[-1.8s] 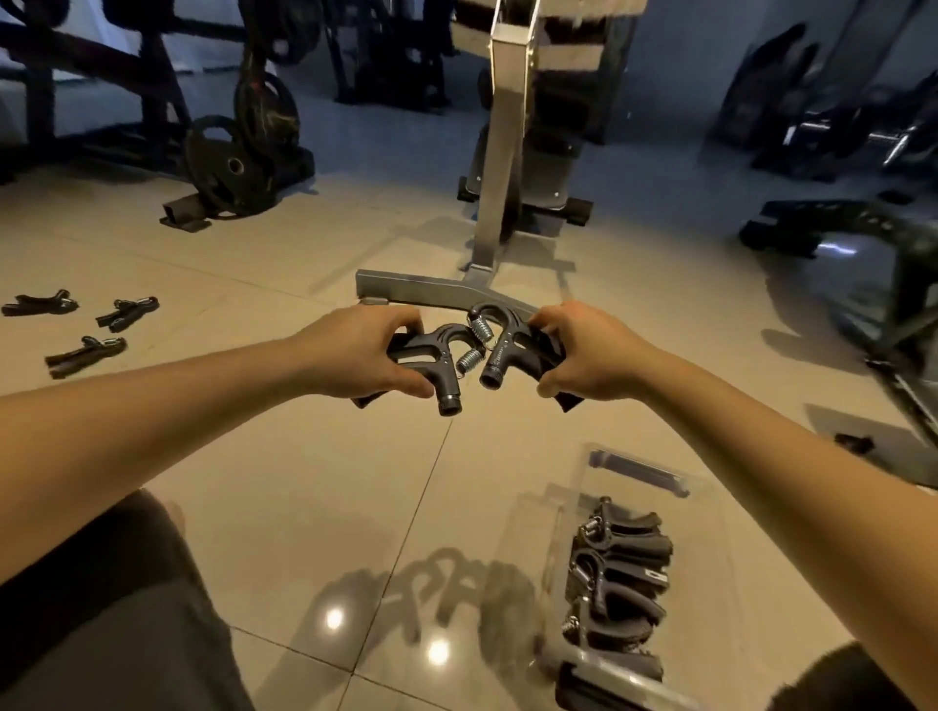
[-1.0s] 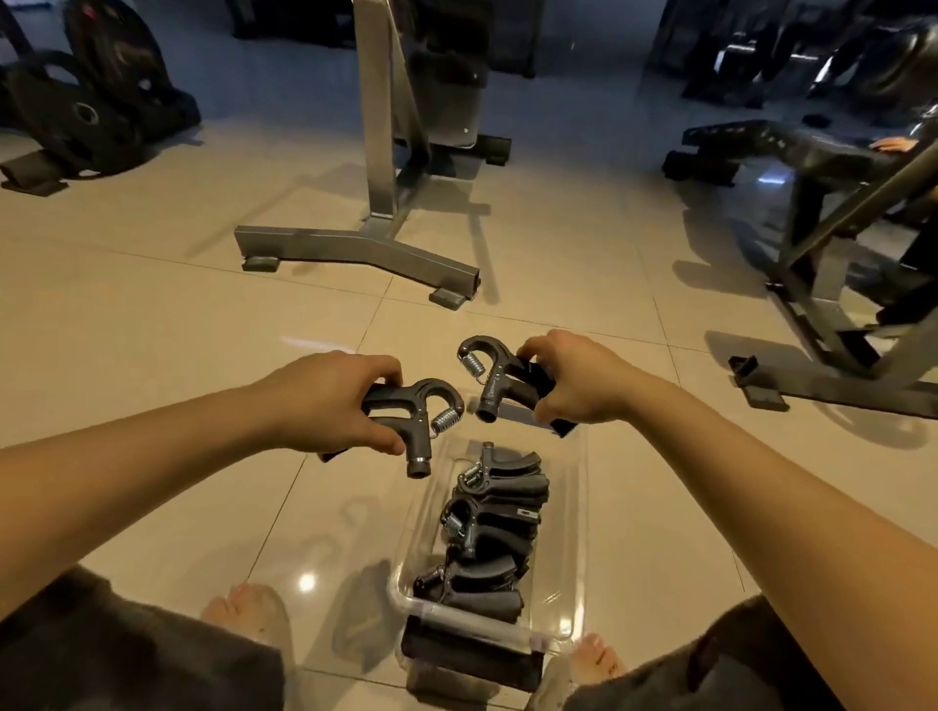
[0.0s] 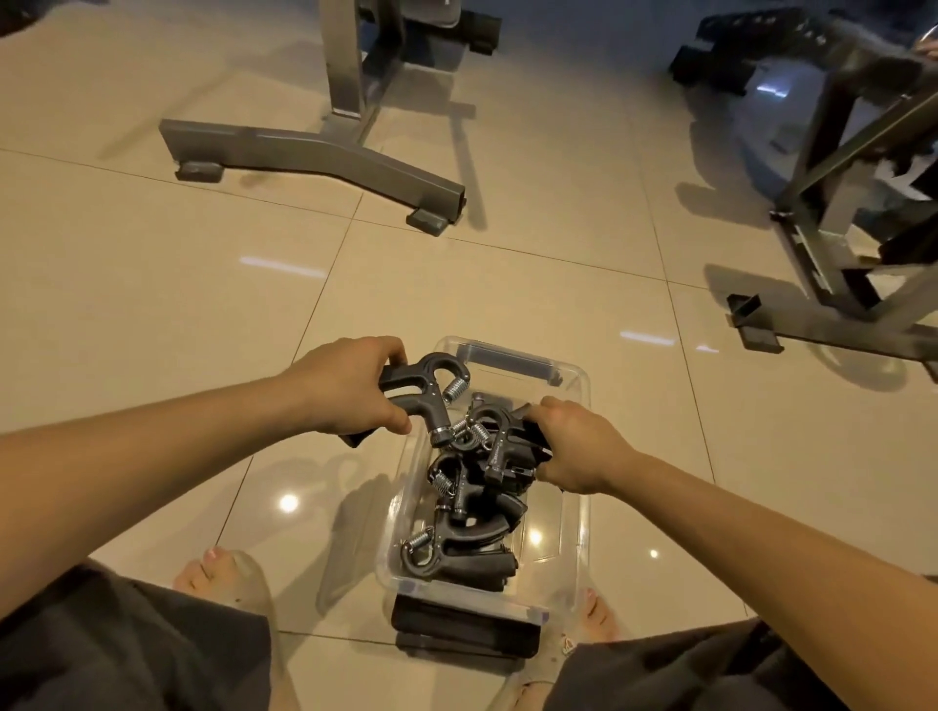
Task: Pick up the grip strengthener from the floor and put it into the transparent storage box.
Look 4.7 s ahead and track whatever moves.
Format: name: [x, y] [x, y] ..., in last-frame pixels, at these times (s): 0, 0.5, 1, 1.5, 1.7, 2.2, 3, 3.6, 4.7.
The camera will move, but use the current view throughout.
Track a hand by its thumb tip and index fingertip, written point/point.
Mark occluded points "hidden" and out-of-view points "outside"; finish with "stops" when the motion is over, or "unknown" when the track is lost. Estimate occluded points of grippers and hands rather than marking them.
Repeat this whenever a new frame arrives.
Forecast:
dark gray grip strengthener: [506, 437] [481, 470] [468, 481] stops
dark gray grip strengthener: [416, 393] [398, 401] [400, 402] [400, 402] [409, 387] [454, 354] [527, 419] [477, 389] [445, 546]
left hand: [415, 424]/[405, 375] [393, 432]/[389, 384] [397, 431]/[394, 379] [400, 429]/[397, 379] [410, 417]/[402, 369] [465, 393]/[441, 337] [474, 418]/[511, 322] [468, 400]/[448, 351] [382, 563]/[416, 444]
right hand: [530, 466]/[525, 429] [515, 496]/[500, 453] [496, 502]/[483, 457] [496, 501]/[483, 452] [470, 442]/[485, 410] [482, 381]/[486, 393] [541, 324]/[524, 352] [472, 426]/[491, 357] [462, 567]/[463, 507]

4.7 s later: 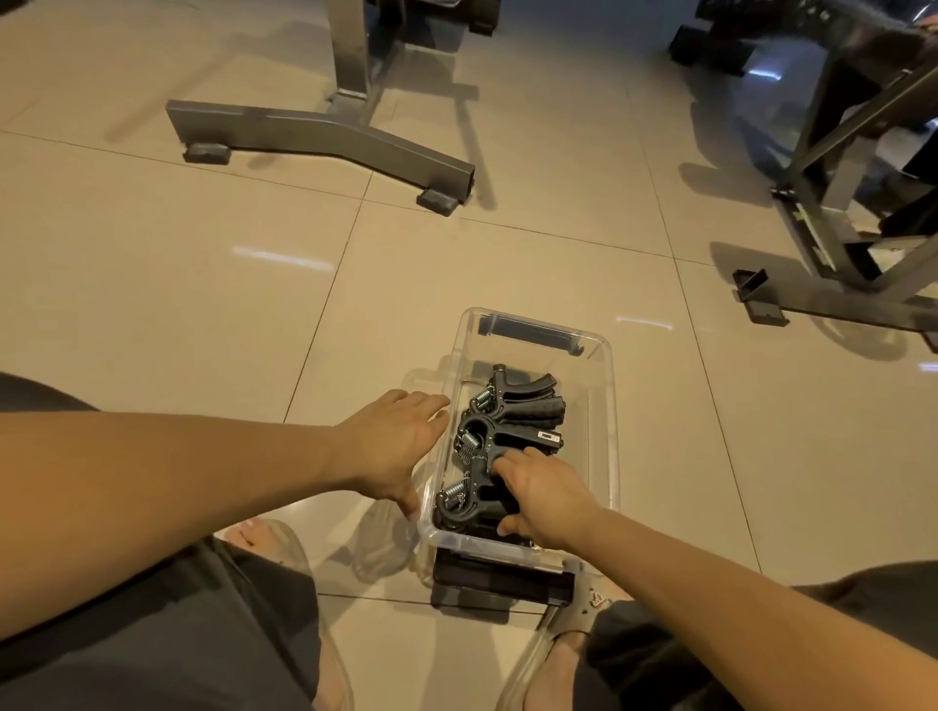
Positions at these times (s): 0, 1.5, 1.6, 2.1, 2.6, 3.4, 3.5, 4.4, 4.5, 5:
left hand: [426, 518]/[450, 408] [425, 520]/[445, 415] [426, 520]/[443, 418] [395, 411]/[394, 342] outside outside outside outside outside outside
right hand: [497, 525]/[495, 470] [500, 522]/[500, 492] [501, 517]/[500, 489] [435, 359]/[444, 343] outside outside outside outside outside outside

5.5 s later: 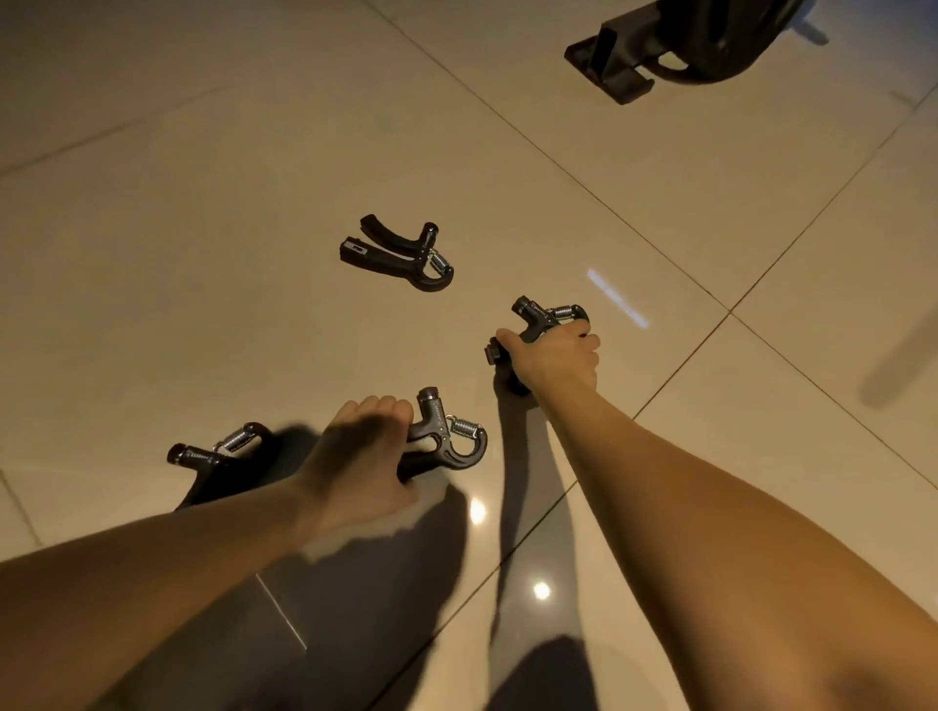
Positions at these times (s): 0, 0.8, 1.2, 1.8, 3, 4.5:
dark gray grip strengthener: [431, 441] [393, 518] outside hidden hidden hidden
dark gray grip strengthener: [538, 334] [540, 476] outside hidden hidden hidden
left hand: [413, 474]/[402, 444] [405, 612]/[376, 531] outside unknown
right hand: [502, 331]/[580, 331] [531, 494]/[582, 475] outside unknown

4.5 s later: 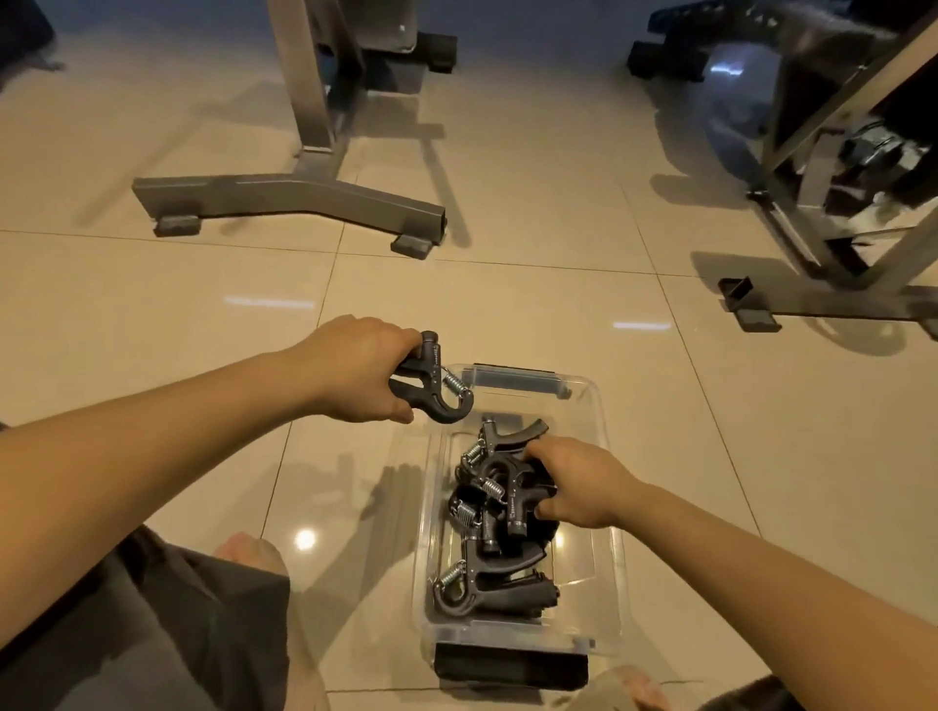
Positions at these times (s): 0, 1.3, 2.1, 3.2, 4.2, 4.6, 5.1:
dark gray grip strengthener: [424, 383] [429, 400] [517, 395] [512, 379] [497, 438] [498, 447] [498, 448]
dark gray grip strengthener: [517, 482] [494, 503] [502, 512] stops
left hand: [420, 407]/[415, 363] [428, 427]/[421, 381] [490, 370]/[482, 328] [492, 350]/[490, 339] [443, 489]/[452, 400] [440, 498]/[456, 393] [441, 499]/[454, 396]
right hand: [535, 509]/[529, 470] [493, 507]/[496, 452] [567, 360]/[555, 368] [516, 377]/[496, 373] [516, 458]/[511, 419] [524, 462]/[519, 435] [522, 459]/[514, 430]

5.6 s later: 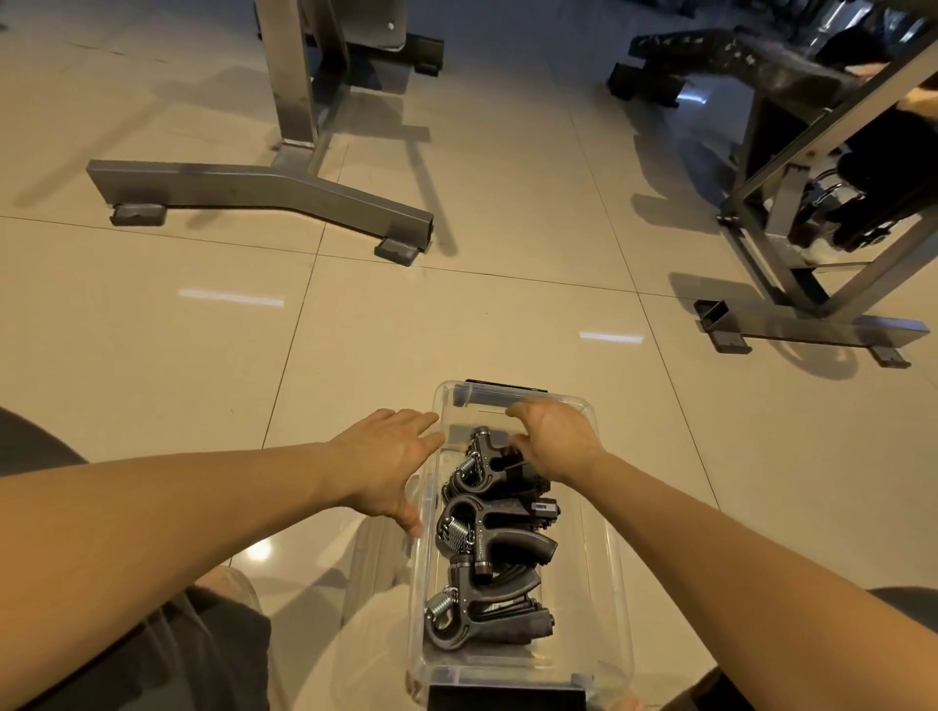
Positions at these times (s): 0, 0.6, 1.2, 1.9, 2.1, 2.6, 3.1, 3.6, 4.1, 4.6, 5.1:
left hand: [427, 529]/[446, 428] [345, 544]/[359, 464] outside unknown
right hand: [510, 432]/[508, 409] [469, 428]/[470, 410] outside unknown

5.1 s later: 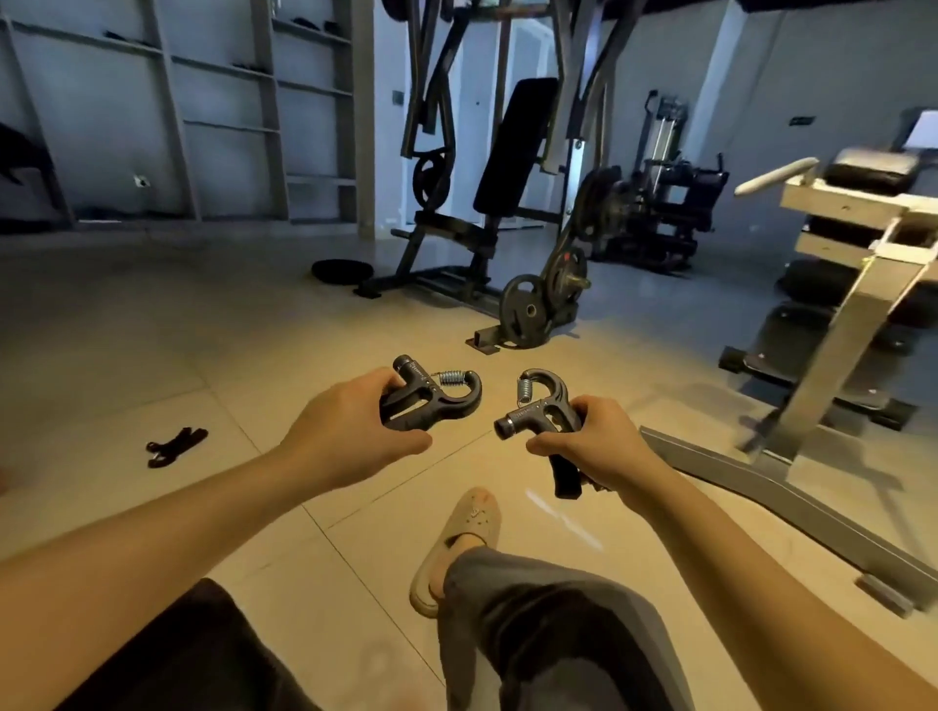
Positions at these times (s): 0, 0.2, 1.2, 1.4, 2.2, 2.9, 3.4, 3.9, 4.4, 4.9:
dark gray grip strengthener: [425, 399] [492, 460] outside outside outside outside outside outside outside outside
dark gray grip strengthener: [547, 419] [635, 492] outside outside outside outside outside outside outside outside
left hand: [433, 438]/[413, 398] [501, 510]/[476, 448] outside outside outside outside outside outside outside outside
right hand: [524, 444]/[549, 429] [603, 517]/[632, 500] outside outside outside outside outside outside outside outside

